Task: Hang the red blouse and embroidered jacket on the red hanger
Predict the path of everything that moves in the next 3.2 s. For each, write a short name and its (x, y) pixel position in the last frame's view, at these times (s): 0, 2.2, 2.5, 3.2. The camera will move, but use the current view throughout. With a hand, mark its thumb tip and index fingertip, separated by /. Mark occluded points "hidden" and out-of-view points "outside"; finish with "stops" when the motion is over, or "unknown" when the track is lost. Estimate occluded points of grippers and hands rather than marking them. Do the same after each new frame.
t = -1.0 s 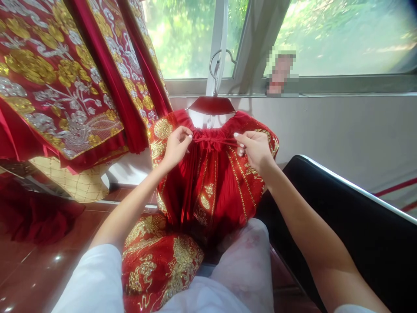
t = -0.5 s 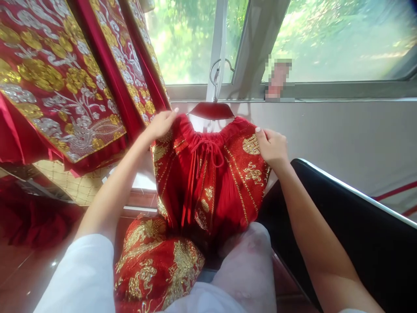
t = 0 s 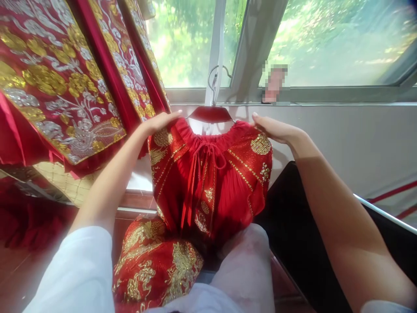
red jacket with gold embroidery: (156, 265) (164, 246) (143, 241) (176, 214)
right hand: (242, 120)/(245, 134) (147, 298)/(133, 285) unknown

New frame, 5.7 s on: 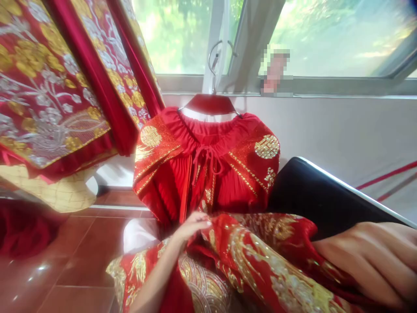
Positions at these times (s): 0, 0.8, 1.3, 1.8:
red jacket with gold embroidery: (228, 265) (128, 199) (156, 172) (171, 173)
left hand: (205, 217)/(203, 219) (103, 119)/(84, 131) (172, 96)/(164, 101) (154, 115)/(158, 129)

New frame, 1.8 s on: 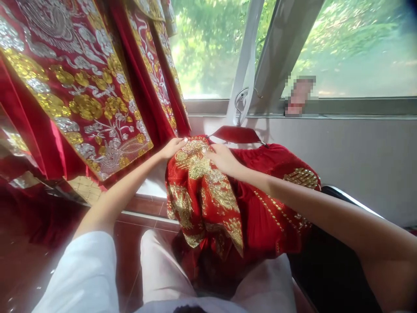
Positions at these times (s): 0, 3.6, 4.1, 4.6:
red jacket with gold embroidery: (199, 191) hidden (203, 180) (202, 181)
red hanger with metal hook: (237, 134) (245, 136) (243, 136) (247, 135)
left hand: (187, 139)/(187, 149) (253, 125)/(264, 124) (253, 120)/(257, 123) (254, 120)/(259, 123)

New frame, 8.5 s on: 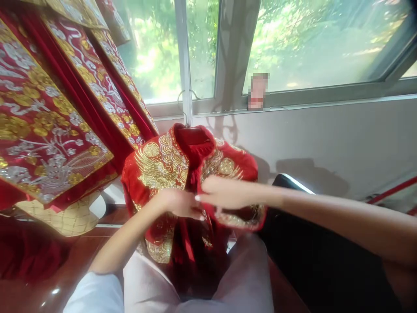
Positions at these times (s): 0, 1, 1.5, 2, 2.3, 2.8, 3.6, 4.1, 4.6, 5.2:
red jacket with gold embroidery: (189, 178) (191, 187) (188, 188) (189, 190) (190, 190) (192, 182) (194, 178) (198, 178) stops
right hand: (200, 192)/(217, 199) (206, 127)/(207, 137) (199, 118)/(201, 126) (205, 138)/(205, 141) (220, 155)/(220, 152) (199, 195)/(210, 180) (186, 187)/(188, 170) (216, 236)/(222, 228) (198, 251)/(197, 247) (195, 267)/(197, 245)

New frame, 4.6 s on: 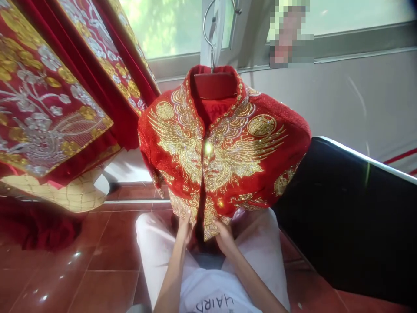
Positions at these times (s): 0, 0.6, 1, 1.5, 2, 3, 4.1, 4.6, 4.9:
left hand: (191, 211)/(186, 207) (206, 224)/(194, 209) (210, 224)/(196, 210) (210, 225)/(195, 210) (210, 227)/(198, 213) (208, 226)/(204, 222) unknown
right hand: (213, 220)/(210, 217) (215, 235)/(214, 215) (218, 232)/(221, 208) (217, 233)/(220, 210) (218, 228)/(220, 210) (222, 223)/(223, 235) (212, 225)/(217, 235) (207, 219)/(213, 227) (205, 209)/(210, 215)

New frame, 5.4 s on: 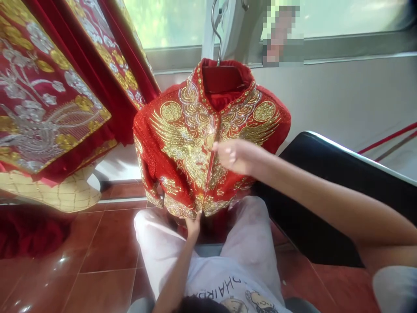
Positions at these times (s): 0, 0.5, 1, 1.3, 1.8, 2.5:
left hand: (202, 208)/(195, 205) (180, 165)/(179, 161) (160, 105)/(153, 117) (162, 111)/(154, 123) stops
right hand: (213, 152)/(216, 147) (271, 107)/(274, 87) (278, 89)/(274, 109) (252, 115)/(251, 115) (212, 127)/(210, 126) (208, 207)/(214, 205)

